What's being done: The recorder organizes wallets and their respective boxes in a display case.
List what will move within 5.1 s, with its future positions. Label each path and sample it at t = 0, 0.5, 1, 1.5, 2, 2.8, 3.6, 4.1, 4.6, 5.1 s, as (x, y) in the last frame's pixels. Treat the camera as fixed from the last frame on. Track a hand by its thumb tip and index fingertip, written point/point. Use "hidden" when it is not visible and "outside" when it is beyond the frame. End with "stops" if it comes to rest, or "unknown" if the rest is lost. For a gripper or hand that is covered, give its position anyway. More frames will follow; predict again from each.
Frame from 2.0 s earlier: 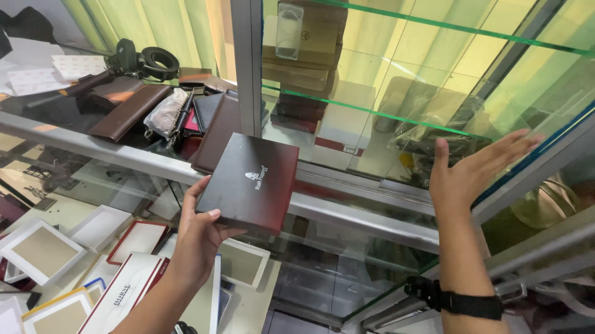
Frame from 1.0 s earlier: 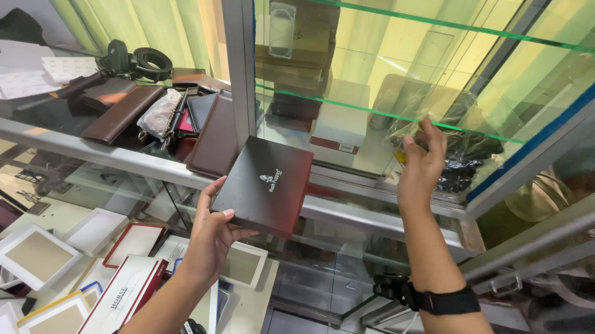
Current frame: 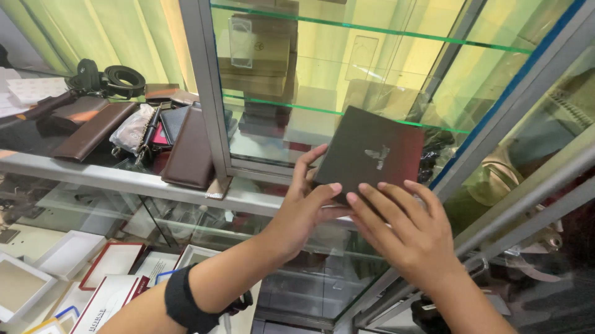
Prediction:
black and red Hush Puppies box: (374, 160) (449, 109) (413, 80) (371, 62) (335, 59) (322, 51) (322, 51) hidden hidden hidden
left hand: (335, 186)/(326, 147) (407, 138)/(395, 111) (403, 127)/(393, 102) (384, 122)/(387, 116) (382, 118)/(390, 116) (379, 112)/(388, 110) (245, 253)/(254, 239) outside outside outside
right hand: (357, 219)/(351, 197) (447, 153)/(448, 121) (424, 107)/(424, 77) (384, 87)/(382, 63) (359, 75)/(354, 60) (358, 75)/(350, 46) (371, 194)/(367, 181) outside outside outside

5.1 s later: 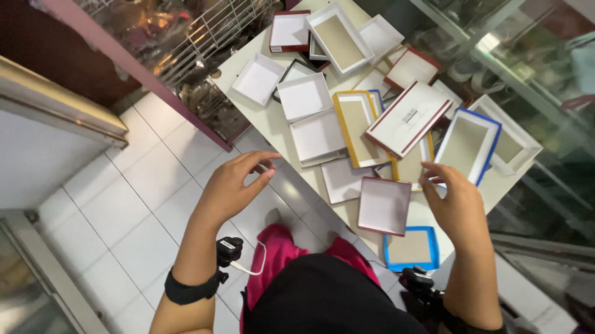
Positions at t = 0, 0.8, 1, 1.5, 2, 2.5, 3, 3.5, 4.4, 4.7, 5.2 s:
square maroon box tray with white interior: (384, 206) (370, 183) (364, 132) (330, 79) (335, 85) (337, 82) (331, 101) (333, 107) (330, 91) (321, 88) (328, 76)
left hand: (273, 177)/(278, 161) (274, 80)/(284, 73) (302, 82)/(313, 71) (316, 74)/(328, 61) (323, 80)/(331, 65) (325, 74)/(335, 59) (321, 89)/(332, 80) (320, 100)/(327, 90) (322, 79)/(330, 64) (311, 79)/(316, 63) (332, 8)/outside
right hand: (422, 185)/(423, 164) (395, 169)/(396, 160) (395, 130)/(401, 119) (355, 78)/(363, 72) (360, 81)/(376, 75) (504, 20)/(515, 17) outside outside outside outside outside

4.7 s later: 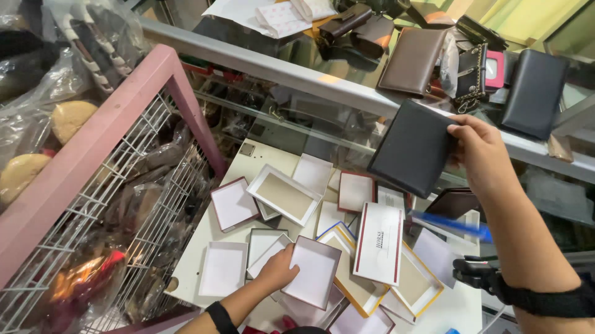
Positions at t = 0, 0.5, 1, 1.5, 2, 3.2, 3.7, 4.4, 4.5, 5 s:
square maroon box tray with white interior: (311, 272) (326, 279) stops
black bifold wallet: (414, 148) (367, 192) (317, 217) (255, 195) (239, 198) (307, 211) (318, 225) (289, 208) (287, 207) (293, 199)
long brown leather wallet: (453, 203) (453, 203) (453, 203) (453, 203) (453, 203) (453, 203) (453, 203) (410, 195) (409, 196) (446, 198)
white tissue paper with pink print: (240, 11) (240, 11) (240, 11) (240, 11) (240, 11) (308, 128) (334, 188) (308, 220) (305, 217) (304, 204)
left hand: (295, 266)/(291, 245) (309, 240)/(305, 213) (307, 223)/(308, 206) (252, 208)/(250, 191) (236, 212)/(230, 195) (295, 220)/(295, 202) (313, 226)/(310, 210) (286, 210)/(273, 197) (284, 209)/(271, 198) (288, 200)/(277, 190)
right hand: (455, 129)/(446, 125) (395, 170)/(386, 167) (341, 198)/(336, 193) (320, 103)/(318, 96) (274, 42)/(270, 19) (340, 159)/(350, 122) (362, 210)/(361, 182) (433, 192)/(456, 195) (432, 193)/(454, 198) (485, 201)/(488, 190)

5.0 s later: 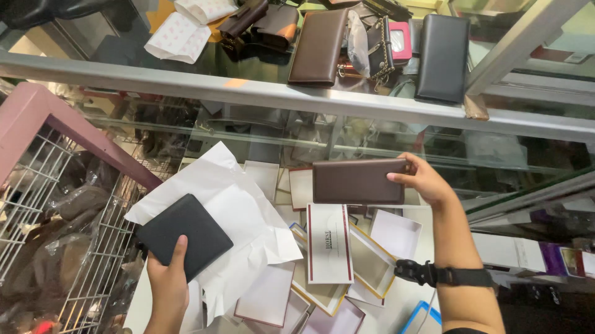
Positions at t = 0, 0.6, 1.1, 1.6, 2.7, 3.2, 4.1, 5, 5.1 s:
black bifold wallet: (185, 238) (198, 238) (207, 244) (243, 242) (258, 258) (264, 258) (256, 268) hidden hidden
long brown leather wallet: (359, 182) (452, 23) (426, 17) (404, 45) (404, 45) (404, 45) (404, 45) hidden hidden
white tissue paper with pink print: (226, 227) (230, 221) (242, 225) (269, 230) (267, 251) (261, 253) (251, 264) (263, 272) (266, 276)
left hand: (181, 239)/(172, 229) (196, 245)/(175, 235) (202, 253)/(194, 241) (245, 256)/(224, 229) (214, 272)/(239, 248) (242, 269)/(246, 248) (235, 269)/(239, 254) (249, 283)/(245, 253) (251, 281)/(250, 256)
right hand: (390, 176)/(392, 163) (472, 45)/(489, 44) (434, 48)/(452, 33) (282, 213)/(281, 196) (271, 252)/(272, 231) (266, 261)/(277, 240) (280, 250)/(276, 236) (275, 268)/(272, 258) (277, 274)/(274, 262)

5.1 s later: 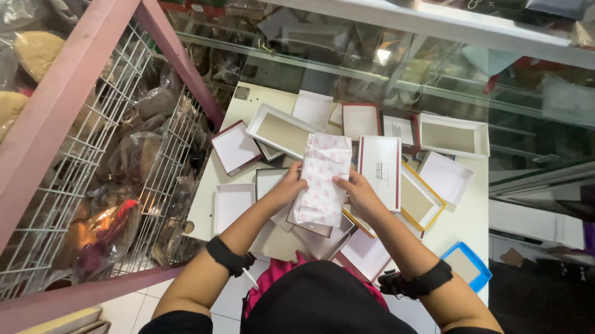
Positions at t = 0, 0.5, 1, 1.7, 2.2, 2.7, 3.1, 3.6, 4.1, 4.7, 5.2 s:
square maroon box tray with white interior: (314, 218) (314, 218) (314, 218) (313, 211) (305, 194) (302, 201) stops
white tissue paper with pink print: (323, 181) (319, 192) (318, 189) (318, 197) (357, 183) (342, 192) (336, 201) (319, 203) (314, 212) (319, 217) (326, 208)
left hand: (307, 184)/(305, 164) (306, 195)/(305, 168) (308, 191)/(305, 160) (306, 203)/(301, 187) (292, 201)/(293, 187) (272, 180)/(269, 173) (249, 183)/(240, 170) (300, 180)/(297, 163) (312, 189)/(313, 176) (316, 194)/(321, 183) (320, 189)/(321, 178)
right hand: (334, 179)/(330, 171) (339, 181)/(345, 159) (332, 182)/(336, 166) (331, 190)/(335, 179) (371, 177)/(375, 160) (357, 184)/(358, 169) (349, 192)/(352, 178) (334, 193)/(336, 178) (329, 192)/(331, 174) (337, 193)/(329, 186) (348, 178)/(345, 172)

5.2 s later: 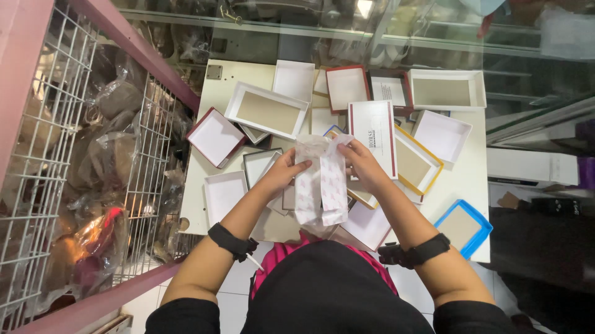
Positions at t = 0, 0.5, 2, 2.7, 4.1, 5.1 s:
white tissue paper with pink print: (321, 184) (322, 188) (306, 175) (299, 163) (315, 197) (312, 179)
left hand: (311, 164)/(311, 152) (306, 160)/(310, 146) (292, 153)/(296, 146) (277, 147)/(279, 141) (308, 170)/(309, 165) (296, 196)/(289, 177)
right hand: (339, 148)/(334, 141) (320, 162)/(332, 146) (323, 207)/(303, 189) (319, 194)/(322, 164) (323, 174)/(322, 168) (334, 180)/(325, 162)

